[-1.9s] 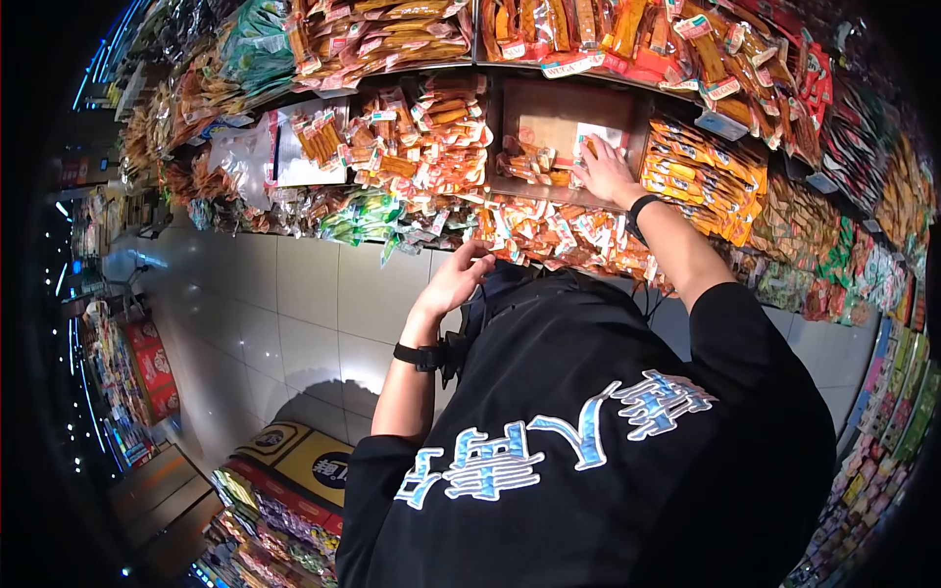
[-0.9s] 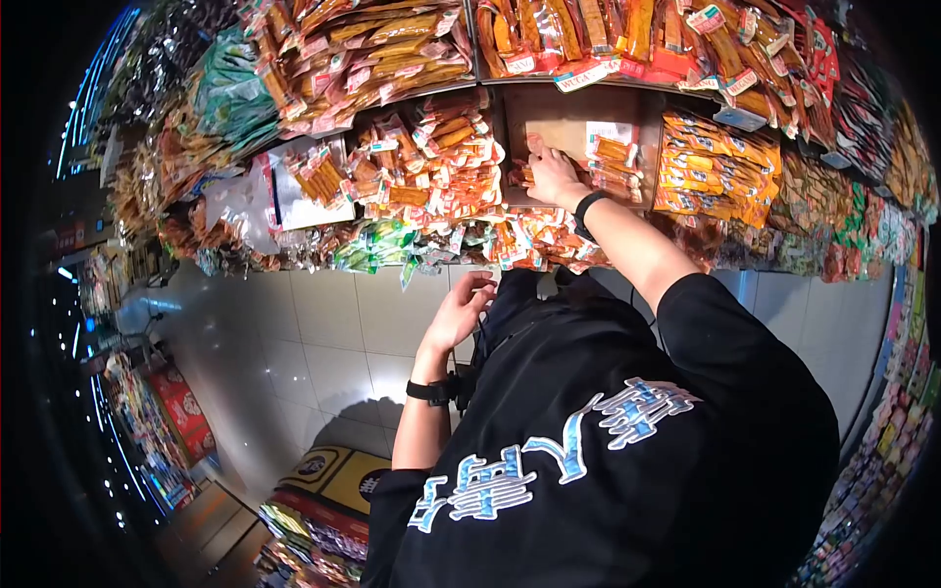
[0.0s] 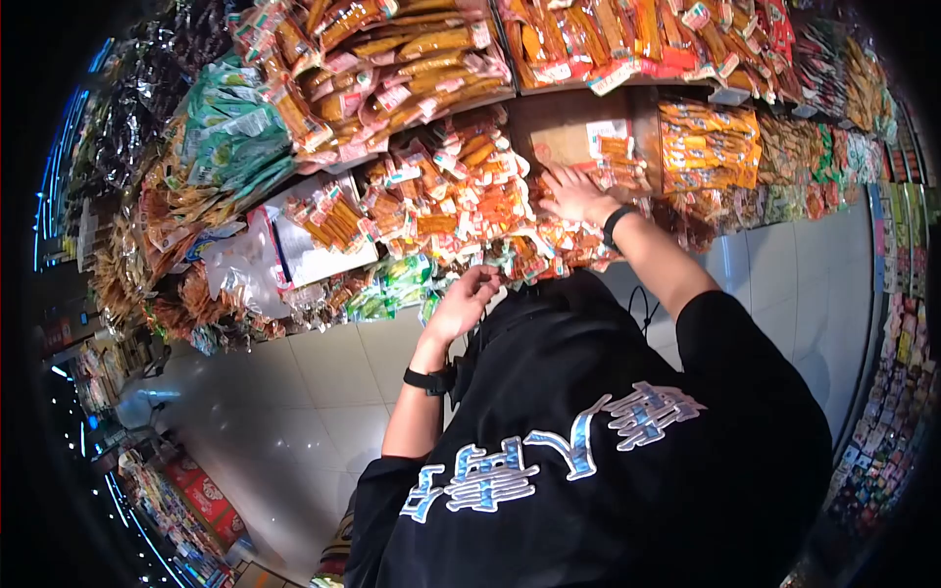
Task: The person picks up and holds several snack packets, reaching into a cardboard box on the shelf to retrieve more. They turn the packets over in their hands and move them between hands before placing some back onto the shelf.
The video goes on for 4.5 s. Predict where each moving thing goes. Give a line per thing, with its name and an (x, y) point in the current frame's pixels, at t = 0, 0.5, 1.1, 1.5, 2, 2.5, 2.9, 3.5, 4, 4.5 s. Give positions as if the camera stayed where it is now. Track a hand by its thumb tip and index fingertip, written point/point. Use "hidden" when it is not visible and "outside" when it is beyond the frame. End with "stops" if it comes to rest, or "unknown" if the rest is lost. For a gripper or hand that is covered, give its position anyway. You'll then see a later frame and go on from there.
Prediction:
bunch of orange snack packets: hidden hidden hidden (789, 80) (781, 69) (818, 95) (748, 164) (692, 221) (688, 228) (671, 231)
left hand: (494, 284)/(496, 277) (531, 273)/(529, 266) (659, 254)/(650, 248) (666, 258)/(661, 253) (666, 261)/(660, 253) (676, 256)/(665, 247) (772, 188)/(757, 163) (716, 228)/(707, 216) (715, 237)/(704, 223) (699, 236)/(687, 222)
right hand: (543, 203)/(545, 172) (545, 200)/(546, 167) (706, 239)/(699, 218) (776, 194)/(772, 181) (784, 80)/(792, 63) (831, 89)/(819, 80) (768, 191)/(758, 159) (776, 56)/(783, 23) (725, 57)/outside (786, 37)/(792, 24)

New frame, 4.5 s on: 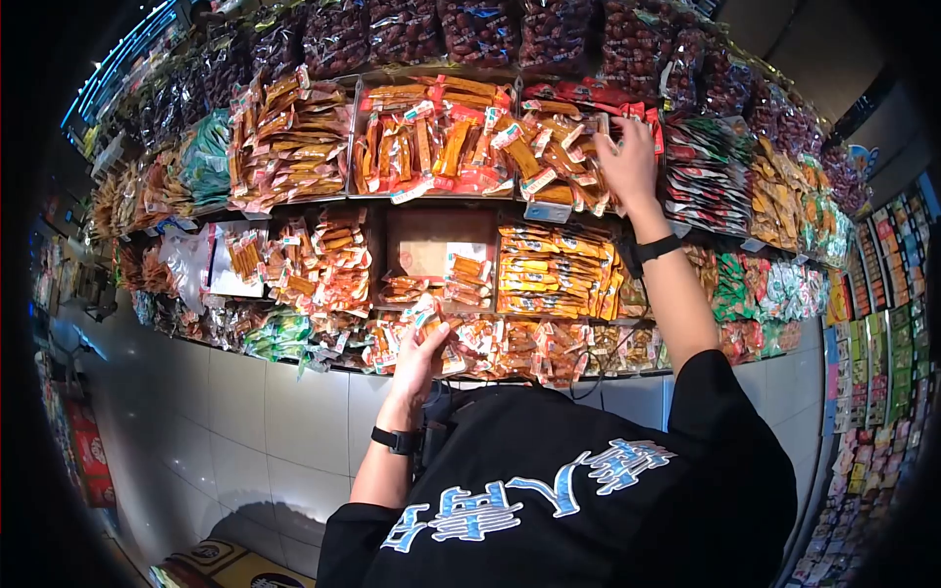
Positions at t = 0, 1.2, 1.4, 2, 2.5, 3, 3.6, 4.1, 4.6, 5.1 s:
bunch of orange snack packets: (425, 319) (467, 287) (471, 290) (498, 223) (518, 182) (534, 181) (391, 285) (418, 267) (413, 261) (415, 273)
left hand: (444, 325)/(444, 314) (486, 305)/(481, 290) (491, 307)/(486, 295) (520, 232)/(513, 221) (544, 191)/(535, 191) (557, 194)/(550, 188) (393, 314)/(394, 287) (412, 275)/(409, 263) (408, 258)/(412, 243) (436, 281)/(430, 268)
right hand: (598, 134)/(615, 120) (564, 175)/(598, 137) (564, 173)/(588, 143) (593, 180)/(603, 149) (600, 193)/(614, 157) (601, 197)/(613, 163) stops

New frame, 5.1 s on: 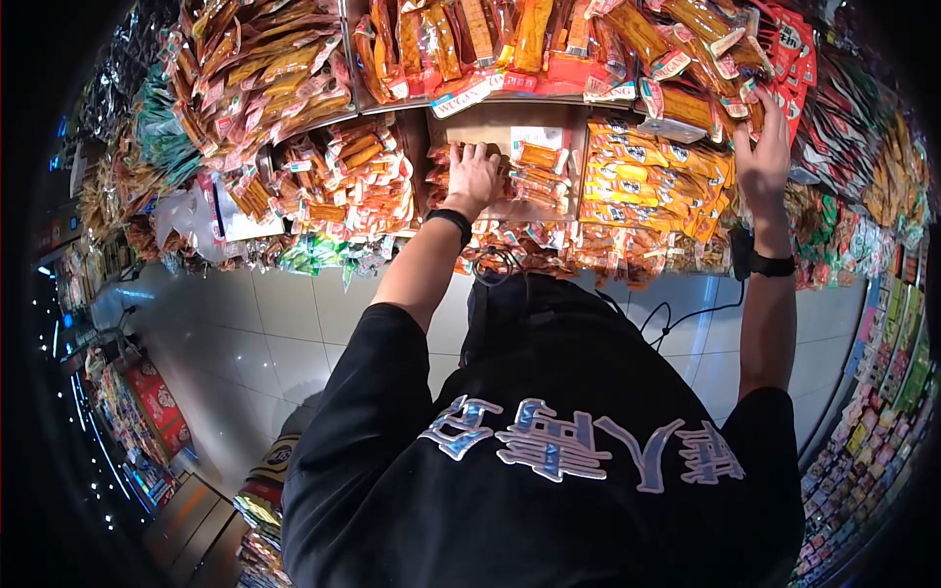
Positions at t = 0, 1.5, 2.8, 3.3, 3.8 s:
bunch of reddish-orange snack packets: (750, 107) (790, 149) (656, 226) (619, 264) (571, 254)
left hand: (500, 179)/(490, 161) (581, 206)/(582, 175) (657, 231)/(660, 220) (640, 299)/(638, 256) (601, 287)/(592, 265)
right hand: (746, 122)/(761, 91) (800, 149)/(793, 129) (663, 224)/(667, 211) (630, 263)/(627, 202) (699, 98)/(716, 1)

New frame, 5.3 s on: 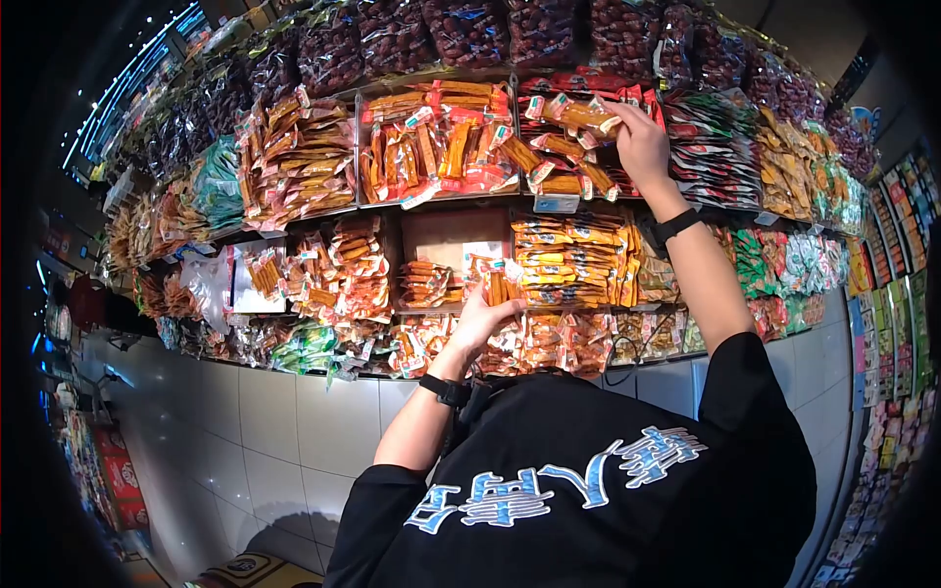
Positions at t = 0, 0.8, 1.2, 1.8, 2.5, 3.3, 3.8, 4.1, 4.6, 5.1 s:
bunch of reddish-orange snack packets: (497, 287) (479, 278) (504, 287) (466, 246) (467, 255) (463, 264) (462, 259) (459, 249) (469, 258) (464, 251)
bunch of golden-orange snack packets: (582, 116) (500, 300) (416, 334) (376, 332) (354, 317) (350, 318) (351, 323) (351, 326) (350, 328) (369, 297)
left hand: (521, 302)/(514, 287) (493, 280)/(495, 271) (416, 325)/(419, 318) (385, 330)/(385, 323) (364, 316)/(366, 309) (362, 315)/(365, 310) (363, 320)/(366, 313) (363, 322)/(364, 316) (363, 323)/(365, 319) (376, 302)/(388, 297)
right hand: (625, 121)/(609, 103) (533, 295)/(512, 280) (507, 276)/(506, 270) (471, 249)/(481, 238) (470, 262)/(480, 246) (468, 274)/(474, 258) (466, 265)/(471, 252) (464, 248)/(468, 236) (483, 269)/(484, 254) (378, 322)/(393, 290)

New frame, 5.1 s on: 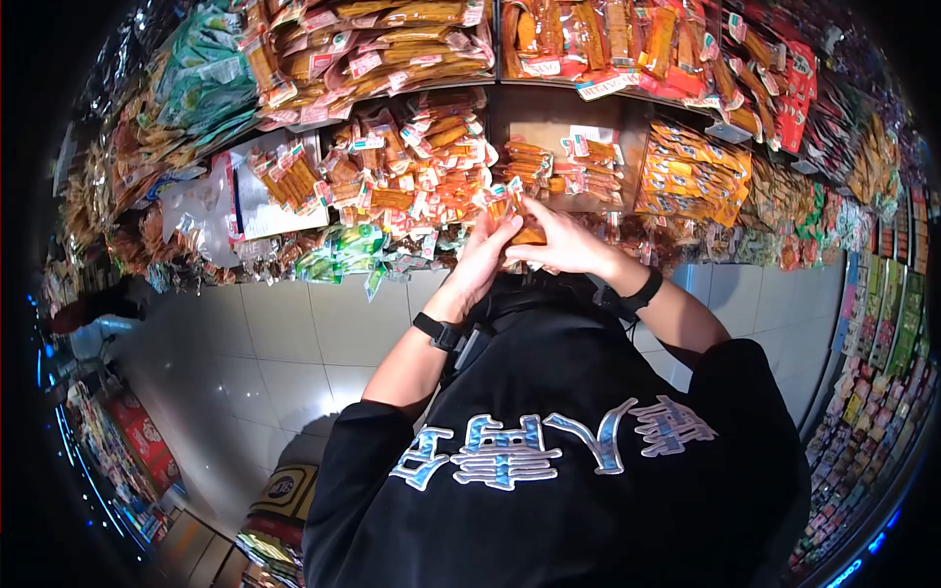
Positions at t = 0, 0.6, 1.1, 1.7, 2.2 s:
bunch of golden-orange snack packets: (515, 218) (565, 150) (517, 133) (529, 136) (529, 136)
left hand: (516, 220)/(513, 204) (505, 212)/(516, 212) (487, 230)/(495, 223) (485, 225)/(493, 212) (522, 234)/(525, 222)
right hand: (517, 247)/(523, 197) (553, 169)/(562, 147) (526, 142)/(526, 114) (524, 136)/(535, 119) (585, 140)/(587, 128)

